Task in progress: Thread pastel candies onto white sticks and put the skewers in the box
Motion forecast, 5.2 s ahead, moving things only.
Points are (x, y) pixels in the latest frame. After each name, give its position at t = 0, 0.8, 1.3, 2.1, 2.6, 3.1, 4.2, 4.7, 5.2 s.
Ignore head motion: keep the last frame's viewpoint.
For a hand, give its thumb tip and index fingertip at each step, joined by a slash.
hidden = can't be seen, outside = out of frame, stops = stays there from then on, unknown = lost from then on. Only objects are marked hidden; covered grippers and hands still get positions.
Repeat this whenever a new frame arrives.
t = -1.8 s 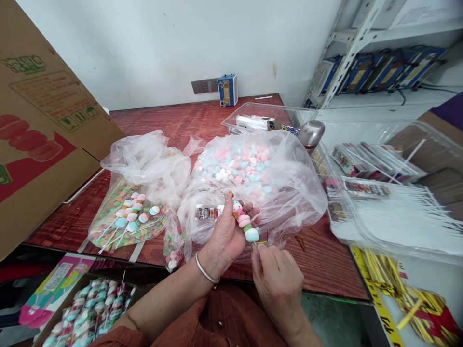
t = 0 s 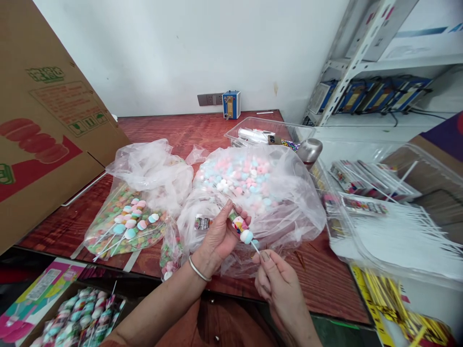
pastel candy skewer: (239, 226) (242, 231) (242, 215) (252, 217) (258, 230) (255, 224) (280, 243) (277, 231) (265, 214)
printed clear candy wrapper: (236, 221) (239, 227) (241, 214) (251, 216) (258, 227) (255, 222) (283, 243) (281, 230) (267, 211)
gold twist tie: hidden hidden hidden hidden hidden hidden (256, 256) (255, 238) (253, 237)
left hand: (234, 201)/(235, 206) (234, 204)/(241, 214) (259, 224)/(261, 231) (262, 242)/(260, 241) (267, 262)/(268, 263) (260, 246)/(256, 250) (250, 249)/(260, 239) (251, 242)/(256, 236) (257, 232)/(252, 233)
right hand: (263, 252)/(254, 263) (258, 260)/(254, 254) (260, 252)/(253, 249) (264, 254)/(258, 254) (263, 263)/(257, 274) (318, 260)/(310, 252) (265, 254)/(263, 261) (264, 249)/(264, 253) (263, 244)/(267, 230)

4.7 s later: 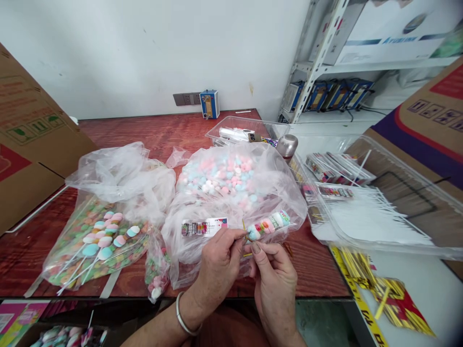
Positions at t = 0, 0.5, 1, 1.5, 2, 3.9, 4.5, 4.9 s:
pastel candy skewer: (266, 227) (253, 211) (261, 219) (248, 226) (246, 242) outside hidden hidden
printed clear candy wrapper: (269, 225) (255, 208) (263, 218) (248, 225) (246, 242) outside hidden hidden
gold twist tie: (245, 237) (243, 236) (244, 237) (241, 241) (252, 249) hidden hidden hidden
left hand: (242, 241)/(247, 235) (247, 231)/(243, 233) (235, 235)/(246, 228) (244, 236)/(243, 232) (227, 237)/(251, 259) outside unknown
right hand: (255, 247)/(255, 250) (254, 241)/(256, 227) (244, 240)/(240, 240) (244, 240)/(244, 241) (260, 256)/(253, 258) unknown

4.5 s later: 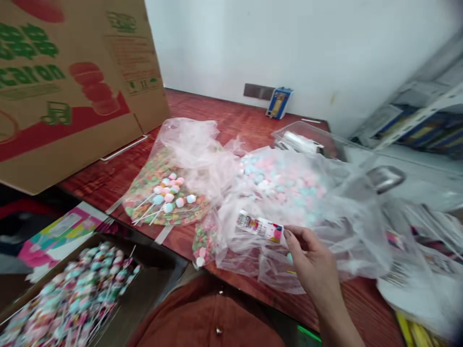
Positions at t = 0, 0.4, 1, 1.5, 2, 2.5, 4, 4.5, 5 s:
printed clear candy wrapper: (260, 227) (261, 226) (288, 217) (281, 226) (277, 228) (256, 226) (196, 192) (252, 204) (275, 212)
right hand: (284, 232)/(281, 230) (281, 223)/(275, 225) (315, 227)/(311, 231) (330, 236)/(309, 245) (290, 248)/(284, 231) (289, 250)/(279, 232) unknown

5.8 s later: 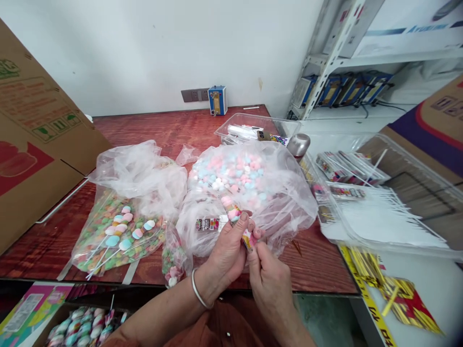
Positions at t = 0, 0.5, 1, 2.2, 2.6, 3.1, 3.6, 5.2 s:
pastel candy skewer: (237, 218) (243, 215) (246, 213) (268, 227) (281, 233) (292, 237) (285, 212) (222, 228)
printed clear candy wrapper: (236, 215) (242, 213) (245, 211) (268, 227) (281, 233) (292, 237) (285, 212) (222, 228)
gold twist tie: hidden hidden hidden hidden (312, 252) (275, 253) (273, 230) hidden
left hand: (249, 214)/(251, 217) (259, 226)/(262, 227) (262, 233)/(272, 234) (266, 244)/(266, 243) (260, 236)/(269, 240) (269, 247)/(280, 238) (280, 230)/(276, 232) (226, 240)/(228, 222)
right hand: (251, 248)/(246, 255) (258, 244)/(250, 238) (263, 241)/(261, 253) (302, 241)/(297, 245) (311, 249)/(307, 253) (283, 249)/(275, 249) (279, 231)/(280, 227) (235, 266)/(234, 263)

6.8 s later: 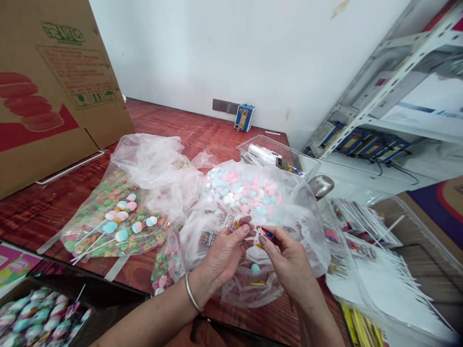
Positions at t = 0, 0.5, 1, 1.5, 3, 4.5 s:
pastel candy skewer: (137, 227) (137, 227) (137, 227) (137, 227) (228, 253) (236, 256)
printed clear candy wrapper: (247, 229) (246, 241) (235, 242) outside (204, 222) (226, 236)
left hand: (248, 226)/(248, 219) (244, 226)/(238, 235) (229, 224)/(226, 229) outside (215, 216)/(214, 217) (230, 218)/(234, 225)
right hand: (261, 237)/(256, 234) (271, 245)/(264, 265) (275, 271)/(259, 258) (100, 248)/(95, 254) (251, 304)/(240, 295) (254, 291)/(249, 309)

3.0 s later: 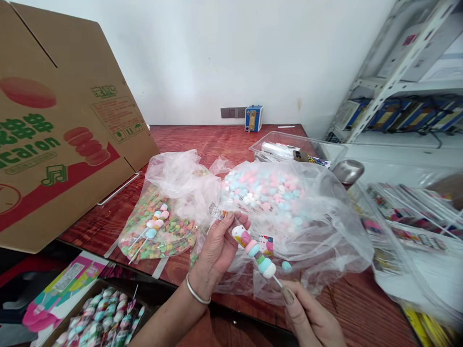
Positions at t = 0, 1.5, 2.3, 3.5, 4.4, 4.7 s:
pastel candy skewer: (254, 250) (262, 252) (267, 251) (265, 254) (271, 252) (274, 255)
printed clear candy wrapper: (226, 220) (249, 232) (253, 233) (254, 238) (260, 235) (264, 238)
left hand: (234, 213)/(234, 215) (250, 215)/(254, 221) (251, 217)/(261, 230) (250, 217)/(257, 229) (262, 223)/(265, 224) (263, 221)/(267, 218)
right hand: (282, 296)/(271, 289) (283, 285)/(282, 303) (291, 277)/(287, 301) (288, 284)/(282, 300) (297, 289)/(289, 298) (296, 290)/(290, 299)

